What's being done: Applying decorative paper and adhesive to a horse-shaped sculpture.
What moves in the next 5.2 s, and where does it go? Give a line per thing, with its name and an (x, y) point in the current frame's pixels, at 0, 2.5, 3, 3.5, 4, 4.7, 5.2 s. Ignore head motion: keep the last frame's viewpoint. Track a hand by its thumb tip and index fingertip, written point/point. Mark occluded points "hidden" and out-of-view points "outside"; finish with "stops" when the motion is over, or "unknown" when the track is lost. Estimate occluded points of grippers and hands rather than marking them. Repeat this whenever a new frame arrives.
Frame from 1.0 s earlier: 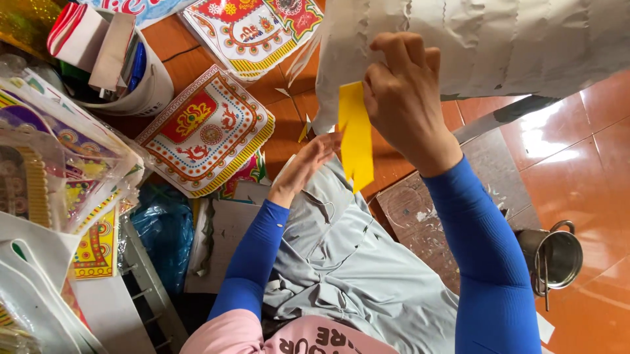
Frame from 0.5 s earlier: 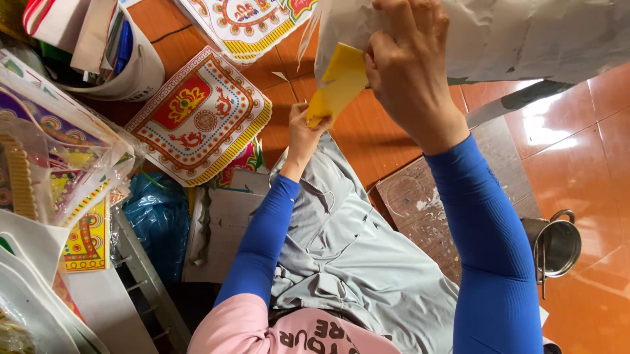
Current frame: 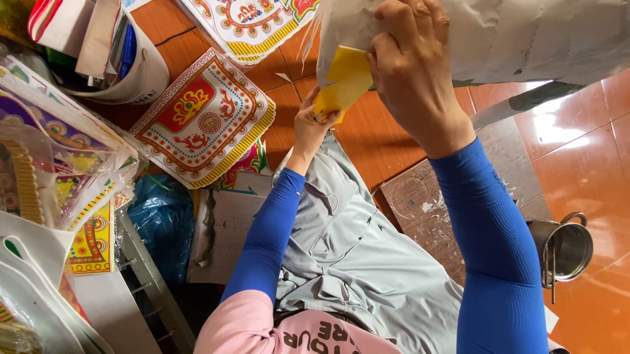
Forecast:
yellow paper strip: (344, 84) (333, 82) (325, 81) stops
wooden glue brush: (545, 262) (545, 262) (545, 262) (545, 262) (593, 240) (521, 185) (447, 129)
left hand: (340, 112)/(337, 103) (331, 118)/(324, 99) (308, 122)/(300, 114) (371, 281)/(374, 275) (374, 301)/(373, 294) (347, 205)/(346, 207) (325, 124)/(298, 112)

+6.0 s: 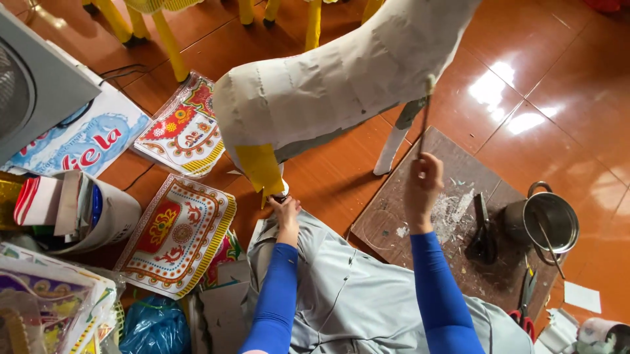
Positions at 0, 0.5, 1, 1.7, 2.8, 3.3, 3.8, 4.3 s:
wooden glue brush: (425, 123) (303, 170) (428, 119) (545, 195) (548, 244) hidden hidden hidden
patterned saddle paper with gray patch: outside outside outside outside outside (544, 340) (406, 245) (443, 264)
left hand: (294, 199)/(270, 194) (296, 197)/(274, 192) (295, 195)/(272, 190) (288, 186)/(272, 180) (395, 250)/(395, 245) (420, 259)/(421, 241) (351, 228)/(347, 216) (374, 218)/(377, 202)
right hand: (413, 162)/(416, 155) (324, 189)/(322, 181) (415, 152)/(417, 146) (515, 202)/(515, 197) outside (455, 327)/(465, 312) (405, 296)/(411, 280) outside

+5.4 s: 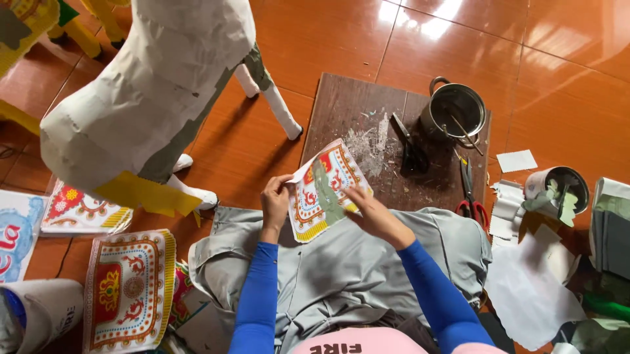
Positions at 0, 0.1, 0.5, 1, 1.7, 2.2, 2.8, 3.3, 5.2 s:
patterned saddle paper with gray patch: (325, 190) (317, 200) (269, 209) (242, 161) (225, 142) (229, 147) (216, 136) stops
left hand: (285, 185)/(287, 177) (287, 188)/(293, 179) (182, 202)/(184, 197) (143, 206)/(150, 201) (138, 199)/(137, 210) (131, 197)/(120, 208) (155, 104)/(120, 88) (152, 101)/(124, 87) (113, 169)/(83, 149)
right hand: (346, 214)/(341, 191) (333, 198)/(325, 170) (319, 148)/(314, 141) (291, 73)/(288, 81) (266, 67)/(266, 70) (261, 73)/(264, 74) (256, 69)/(268, 16) (249, 74)/outside (374, 192)/(373, 182)

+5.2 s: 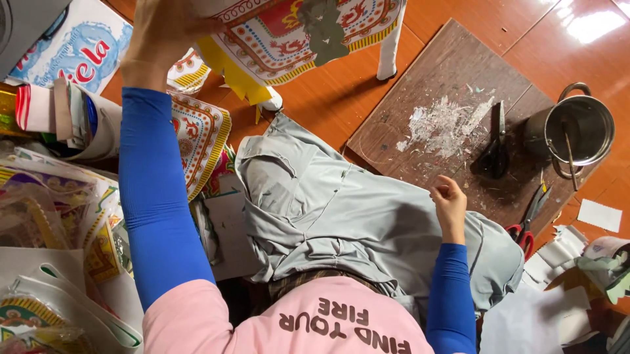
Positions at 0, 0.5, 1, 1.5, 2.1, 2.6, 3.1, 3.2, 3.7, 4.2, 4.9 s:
stack of patterned saddle papers: (200, 141) (200, 141) (200, 141) (200, 141) (200, 141) (200, 141) (162, 128) (163, 131) (165, 118) (150, 123) (155, 110)
left hand: (217, 32)/outside (333, 151)/(339, 134) (381, 218)/(386, 211) (384, 223)/(389, 215) (370, 211)/(373, 203) (272, 155)/(273, 149) (182, 152)/(180, 157) (180, 151)/(179, 163) (193, 150)/(184, 131) (201, 135)/(173, 135) (185, 132)/(181, 133)
right hand: (432, 187)/(437, 176) (480, 219)/(493, 206) outside (477, 331)/(492, 340) outside (425, 186)/(431, 184) (395, 172)/(395, 167) (399, 170)/(398, 165) (398, 167)/(398, 163) (391, 171)/(391, 165) (388, 174)/(388, 164)

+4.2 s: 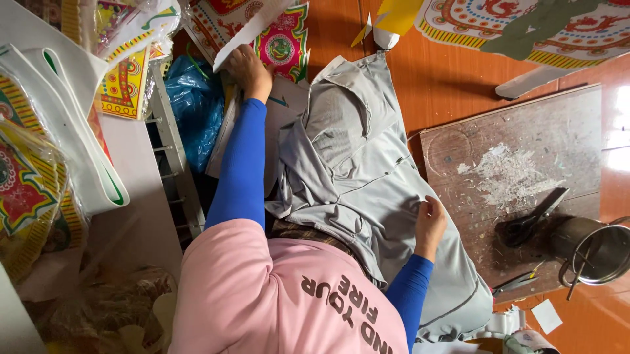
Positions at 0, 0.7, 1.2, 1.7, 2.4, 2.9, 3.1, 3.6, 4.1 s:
stack of patterned saddle papers: (231, 22) (243, 11) (245, 54) stops
pink and green paper ornament: (282, 47) (281, 49) (395, 103) (408, 151) (431, 184) (445, 185) (451, 195) (421, 171) (431, 166)
pink and green paper ornament: hidden hidden hidden (366, 157) (262, 63) (231, 103) stops
left hand: (271, 64)/(246, 48) (255, 51)/(253, 49) (359, 104)/(362, 95) (379, 143)/(382, 142) (237, 49)/(235, 62) (396, 189)/(409, 169) (423, 191)/(430, 187) (406, 173)/(409, 175) (413, 176)/(418, 166)
right hand: (425, 201)/(428, 196) (423, 203)/(428, 195) (425, 184)/(408, 166) (420, 179)/(413, 176) (457, 197)/(448, 196) (435, 190)/(441, 188) (437, 203)/(439, 193) (552, 238)/(561, 238) (531, 260)/(544, 257)

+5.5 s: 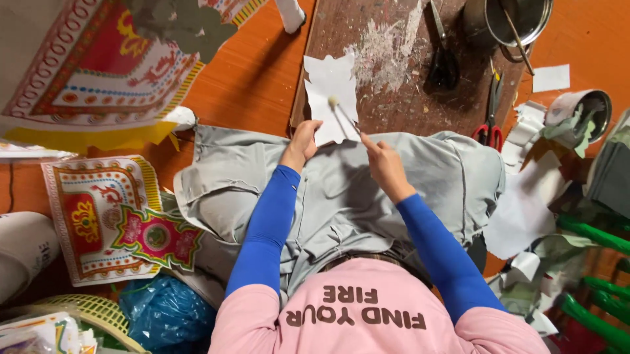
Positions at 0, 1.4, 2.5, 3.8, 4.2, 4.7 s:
wooden glue brush: (346, 118) (329, 122) (369, 80) (528, 78) hidden hidden
pink and green paper ornament: (332, 98) (329, 92) (334, 98) (356, 94) (283, 111) outside
left hand: (321, 120)/(331, 120) (321, 125)/(325, 126) (313, 117)/(317, 109) (316, 107)/(316, 97) (245, 139)/(237, 126) outside
right hand: (369, 151)/(362, 135) (356, 147)/(347, 136) (384, 110)/(377, 98) (381, 98)/(385, 66) (323, 94)/(324, 89) outside

